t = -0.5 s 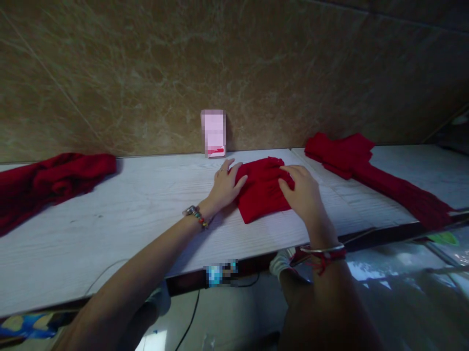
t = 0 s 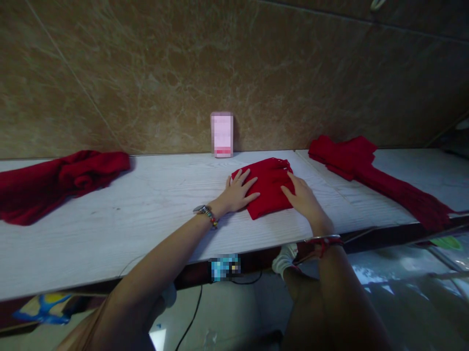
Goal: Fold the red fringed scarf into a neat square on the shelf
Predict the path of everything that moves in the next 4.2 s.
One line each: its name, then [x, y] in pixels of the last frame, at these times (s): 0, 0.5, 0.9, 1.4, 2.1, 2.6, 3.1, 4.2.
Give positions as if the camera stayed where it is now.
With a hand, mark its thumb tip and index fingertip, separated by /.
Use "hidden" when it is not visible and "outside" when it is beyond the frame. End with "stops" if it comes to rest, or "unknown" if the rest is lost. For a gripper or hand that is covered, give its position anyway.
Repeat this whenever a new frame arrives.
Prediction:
red fringed scarf: [264, 187] [221, 192] [207, 202] [207, 202] [206, 202] [211, 201] stops
left hand: [259, 195]/[257, 180] [219, 192]/[218, 181] [200, 204]/[201, 186] [199, 203]/[199, 185] [199, 203]/[197, 186] [201, 196]/[204, 183] [205, 193]/[200, 181] [205, 193]/[201, 182]
right hand: [282, 186]/[283, 173] [236, 195]/[233, 180] [217, 195]/[208, 177] [227, 201]/[228, 204] [225, 215]/[220, 218] [262, 189]/[250, 188] [219, 186]/[213, 180] [238, 187]/[232, 177]

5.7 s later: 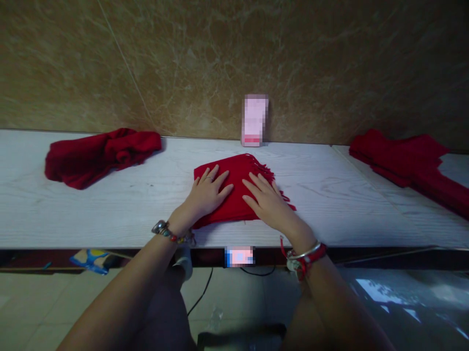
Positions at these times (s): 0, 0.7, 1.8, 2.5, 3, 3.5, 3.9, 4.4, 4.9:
red fringed scarf: [237, 190] [236, 190] [240, 191] [244, 184] [245, 185] [244, 186] [243, 189] [245, 189] [248, 190]
left hand: [231, 185]/[226, 172] [226, 186]/[219, 172] [225, 173]/[214, 163] [220, 164]/[220, 158] [210, 160]/[213, 155] [216, 162]/[219, 156] [215, 161]/[220, 157] [222, 165]/[224, 157] [224, 164]/[226, 156]
right hand: [248, 191]/[242, 175] [245, 203]/[239, 186] [254, 173]/[253, 164] [239, 177]/[238, 165] [243, 166]/[244, 158] [248, 165]/[246, 157] [252, 167]/[251, 156] [253, 167]/[253, 156] [251, 165]/[249, 159]

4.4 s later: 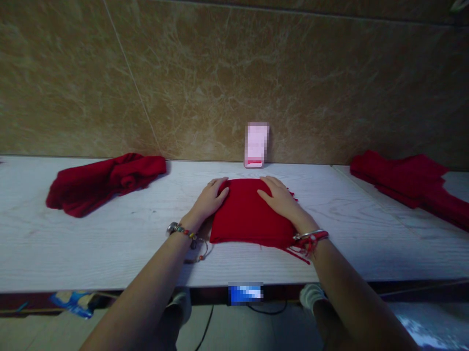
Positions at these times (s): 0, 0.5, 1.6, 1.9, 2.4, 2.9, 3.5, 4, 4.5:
red fringed scarf: [251, 213] [253, 213] [275, 208] [283, 210] [254, 213] [243, 213] [236, 213] stops
left hand: [227, 188]/[228, 179] [229, 187]/[230, 178] [237, 190]/[238, 178] [252, 215]/[255, 196] [190, 212]/[196, 201] [227, 194]/[223, 184] [223, 195]/[220, 187] stops
right hand: [258, 190]/[257, 178] [256, 188]/[253, 182] [329, 171]/[331, 169] [353, 170]/[353, 172] [336, 186]/[331, 186] [276, 207]/[270, 196] [310, 194]/[309, 188] [308, 197]/[304, 193] [314, 199]/[313, 193]

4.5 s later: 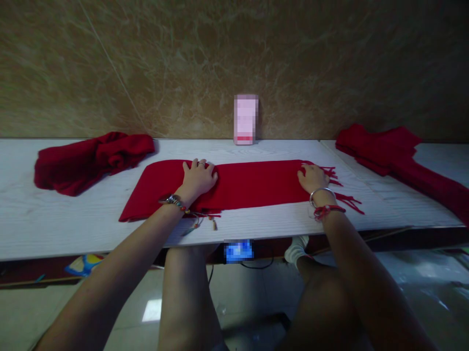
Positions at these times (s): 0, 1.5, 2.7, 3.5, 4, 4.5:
left hand: [216, 172]/[211, 167] [216, 172]/[213, 168] [217, 172]/[214, 168] [221, 175]/[221, 164] [226, 180]/[227, 172] [229, 182]/[230, 174]
right hand: [299, 171]/[299, 166] [299, 169]/[299, 165] [299, 168]/[300, 166] [263, 184]/[255, 175] stops

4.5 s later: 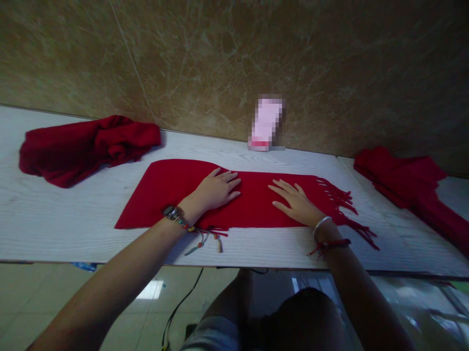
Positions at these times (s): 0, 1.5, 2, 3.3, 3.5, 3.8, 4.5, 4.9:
left hand: [238, 192]/[239, 181] [235, 187]/[236, 176] [235, 186]/[235, 176] [243, 218]/[246, 202] [236, 224]/[244, 217] [236, 217]/[244, 212] [239, 217]/[242, 217] [234, 221]/[256, 218]
right hand: [272, 201]/[265, 187] [283, 186]/[281, 178] [284, 187]/[282, 178] [262, 226]/[253, 209] [266, 226]/[255, 217] [278, 228]/[267, 217] [290, 217]/[284, 222] [324, 222]/[306, 215]

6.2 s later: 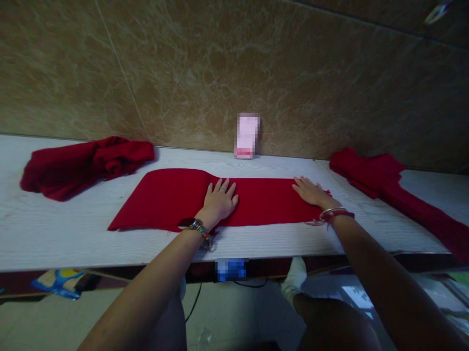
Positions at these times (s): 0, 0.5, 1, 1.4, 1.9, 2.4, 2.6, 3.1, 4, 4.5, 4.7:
left hand: [236, 195]/[233, 184] [236, 194]/[233, 184] [236, 195]/[234, 185] [236, 195]/[233, 185] [233, 196]/[232, 188] [238, 202]/[237, 190] [257, 205]/[253, 191] [263, 207]/[260, 194] unknown
right hand: [291, 185]/[290, 178] [311, 190]/[306, 185] [303, 184]/[305, 185] [296, 179]/[292, 175] [310, 179]/[306, 177] [330, 200]/[325, 191] [315, 196]/[306, 190] [327, 196]/[319, 191] [344, 208]/[335, 205] [339, 209]/[332, 203] [334, 209]/[325, 202]

